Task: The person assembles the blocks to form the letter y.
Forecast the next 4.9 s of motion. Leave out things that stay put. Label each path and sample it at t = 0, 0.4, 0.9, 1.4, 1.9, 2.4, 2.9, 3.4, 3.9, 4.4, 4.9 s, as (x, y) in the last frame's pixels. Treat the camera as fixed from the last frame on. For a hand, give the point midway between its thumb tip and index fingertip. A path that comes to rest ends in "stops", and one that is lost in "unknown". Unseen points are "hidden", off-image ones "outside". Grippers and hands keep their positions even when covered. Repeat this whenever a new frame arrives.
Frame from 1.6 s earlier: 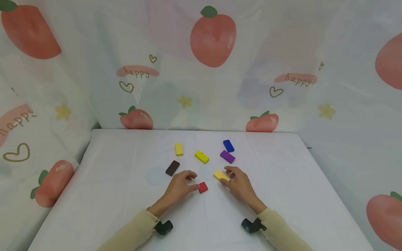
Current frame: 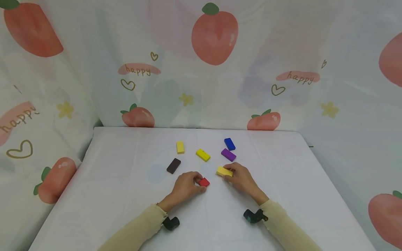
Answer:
pale yellow block: (224, 172) (221, 171) (218, 173) (216, 174) (215, 174) (216, 174) (215, 173) (213, 172) stops
right hand: (231, 172) (227, 171) (224, 173) (222, 174) (224, 168) (226, 171) (224, 172) (222, 170) stops

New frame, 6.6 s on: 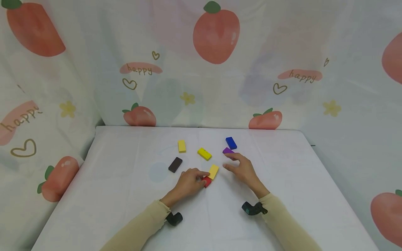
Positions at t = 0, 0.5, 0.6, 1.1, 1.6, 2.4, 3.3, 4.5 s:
right hand: (231, 159) (241, 154) (242, 153) (242, 153) (240, 153) (240, 155) (242, 153) (239, 154)

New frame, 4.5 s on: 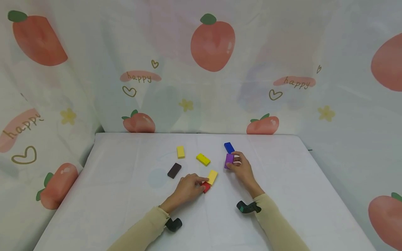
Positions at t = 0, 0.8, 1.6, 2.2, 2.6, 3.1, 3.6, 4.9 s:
purple block: (229, 161) (223, 164) (220, 163) stops
right hand: (237, 158) (232, 160) (228, 160) (227, 160) stops

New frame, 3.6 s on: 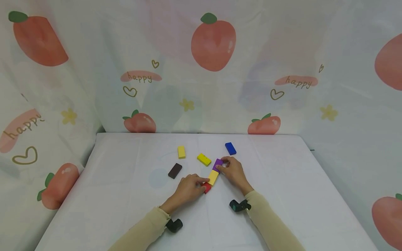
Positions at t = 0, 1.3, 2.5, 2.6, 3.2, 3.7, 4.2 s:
right hand: (226, 163) (227, 162) (223, 174) (222, 175) (221, 176) (222, 172) (222, 172)

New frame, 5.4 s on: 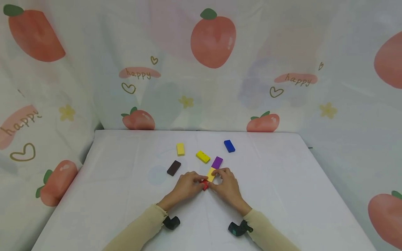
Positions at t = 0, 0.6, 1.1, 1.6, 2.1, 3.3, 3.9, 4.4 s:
left hand: (213, 181) (204, 174) (203, 161) (206, 155) stops

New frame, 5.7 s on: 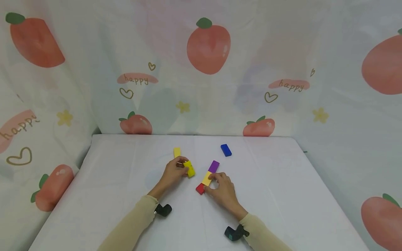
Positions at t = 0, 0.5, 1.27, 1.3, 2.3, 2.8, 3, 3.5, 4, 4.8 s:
left hand: (196, 164) (195, 168) (195, 171) (195, 171) (196, 173) stops

